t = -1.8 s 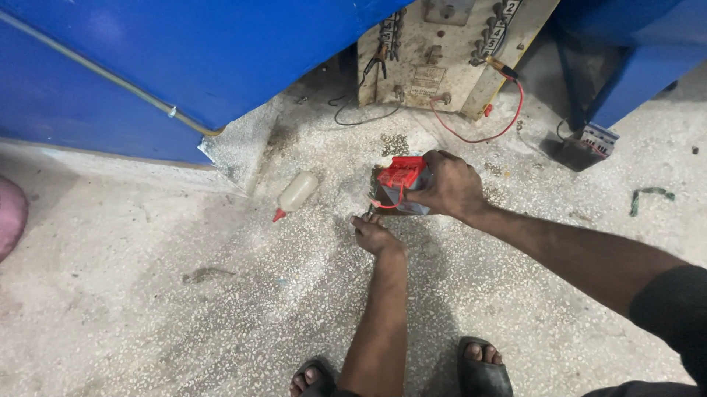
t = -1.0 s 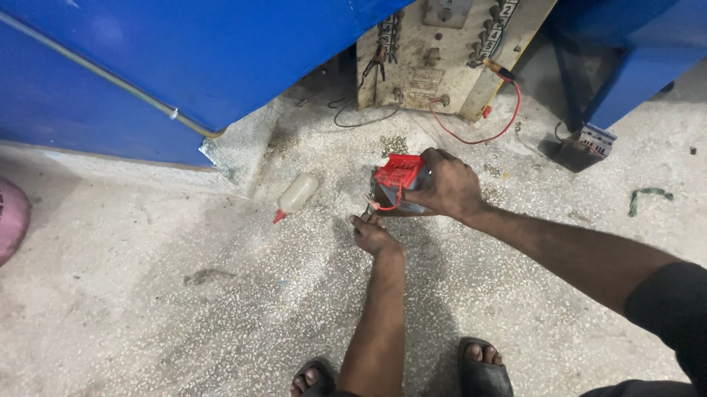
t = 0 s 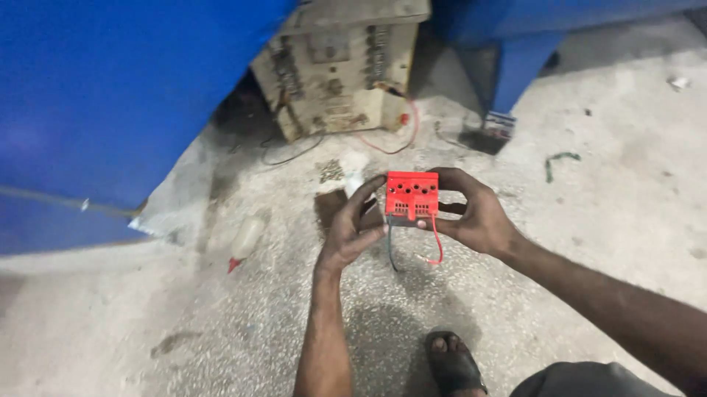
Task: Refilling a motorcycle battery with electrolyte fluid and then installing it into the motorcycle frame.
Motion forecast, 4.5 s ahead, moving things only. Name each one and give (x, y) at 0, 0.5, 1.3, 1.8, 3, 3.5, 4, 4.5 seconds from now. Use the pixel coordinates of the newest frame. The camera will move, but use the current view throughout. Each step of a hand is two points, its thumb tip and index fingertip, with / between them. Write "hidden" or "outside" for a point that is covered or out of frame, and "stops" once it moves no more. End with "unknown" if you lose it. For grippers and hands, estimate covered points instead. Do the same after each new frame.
red-topped motorcycle battery: (412, 196) (502, 217) hidden hidden hidden hidden hidden hidden
left hand: (392, 227)/(382, 178) (482, 246)/(487, 186) unknown
right hand: (416, 227)/(427, 176) (499, 250)/(521, 201) unknown

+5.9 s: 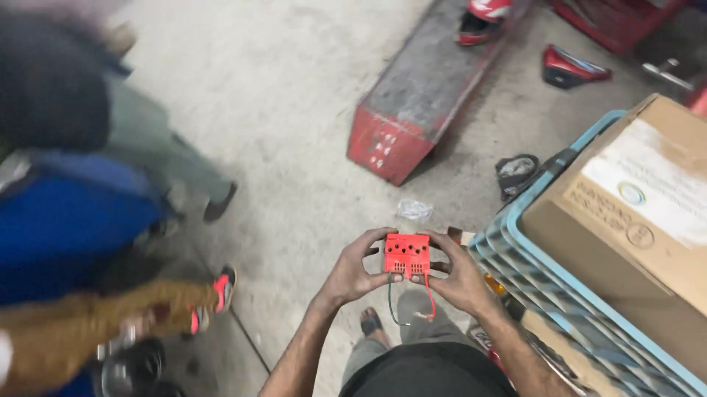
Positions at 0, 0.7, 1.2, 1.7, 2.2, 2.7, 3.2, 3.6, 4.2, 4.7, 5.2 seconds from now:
red-topped motorcycle battery: (407, 254) (491, 44) outside outside outside (626, 76) (584, 147) (590, 160) (591, 161) (594, 165) (596, 162)
black and white patterned cloth: (517, 174) (517, 174) (517, 174) (517, 174) (517, 174) (517, 174) (517, 174) (517, 174) (525, 171) (518, 177) (513, 198)
left hand: (403, 281)/(395, 230) (474, 48)/(495, 16) outside outside outside (618, 65)/(643, 81) (576, 137)/(597, 148) (581, 154)/(605, 162) (584, 155)/(603, 160) (586, 157)/(607, 163) (590, 155)/(608, 162)
right hand: (410, 282)/(420, 233) (480, 68)/(512, 45) outside outside outside (610, 72)/(630, 90) (569, 146)/(585, 159) (579, 158)/(594, 170) (537, 168)/(540, 181) (522, 177)/(529, 185) (515, 179)/(515, 189)

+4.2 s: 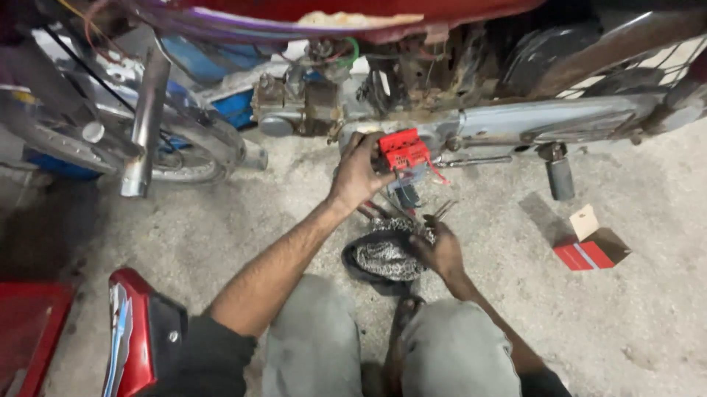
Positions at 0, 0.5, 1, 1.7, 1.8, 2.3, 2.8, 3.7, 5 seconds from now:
red-topped motorcycle battery: (404, 154) (399, 146) (394, 146) (389, 169) (395, 164) (387, 161) (391, 159) stops
black and white patterned cloth: (386, 256) (384, 256) (451, 233) (405, 248) stops
left hand: (397, 175)/(386, 138) (388, 171)/(380, 133) (380, 169)/(379, 130) (395, 190)/(386, 148) (386, 185)/(384, 154) (377, 183)/(381, 146) (378, 182)/(382, 137) stops
right hand: (413, 237)/(427, 216) (409, 249)/(408, 231) (437, 254)/(447, 242) (355, 139)/(353, 130) (353, 131)/(353, 133) (361, 116)/(364, 121) (404, 148)/(407, 139) (400, 151)/(412, 147) (407, 143)/(414, 141)

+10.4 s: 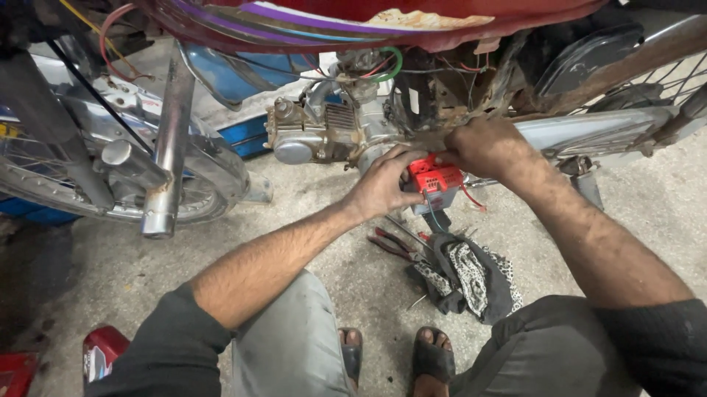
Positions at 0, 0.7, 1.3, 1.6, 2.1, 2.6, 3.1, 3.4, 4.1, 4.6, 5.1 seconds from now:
left hand: (422, 199)/(426, 155) (424, 204)/(425, 157) (420, 205)/(425, 160) (423, 205)/(427, 159) (425, 206)/(425, 160) (429, 205)/(426, 160) (427, 201)/(422, 171) (427, 198)/(415, 171) (426, 204)/(425, 156) (426, 206)/(422, 165) (431, 204)/(426, 163)
right hand: (438, 159)/(452, 158) (444, 160)/(453, 158) (446, 161)/(453, 163) (449, 169)/(453, 169) (450, 167)/(456, 162) (449, 167)/(451, 166) (391, 136)/(394, 138) (389, 124)/(390, 131) (448, 160)/(446, 155) (445, 166)/(450, 155) (439, 160)/(447, 157)

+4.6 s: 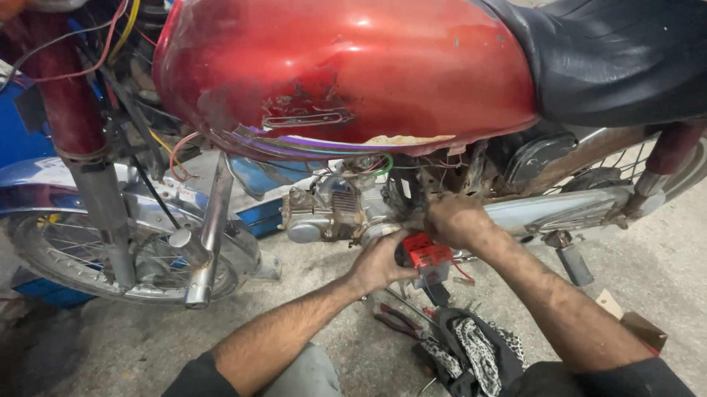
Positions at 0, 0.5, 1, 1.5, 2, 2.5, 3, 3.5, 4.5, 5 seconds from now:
left hand: (423, 278)/(417, 242) (426, 277)/(419, 240) (425, 278)/(415, 238) (421, 279)/(415, 242) (422, 278)/(415, 243) (422, 278)/(412, 246) (421, 278)/(416, 243) (422, 279)/(415, 246) (421, 279)/(406, 254) (419, 276)/(407, 249)
right hand: (436, 243)/(440, 233) (431, 237)/(439, 235) (431, 242)/(444, 233) (431, 244)/(442, 243) (433, 240)/(439, 236) (433, 240)/(439, 238) (433, 240)/(440, 241) (408, 227)/(414, 227) (389, 209)/(391, 215) (386, 214)/(383, 215)

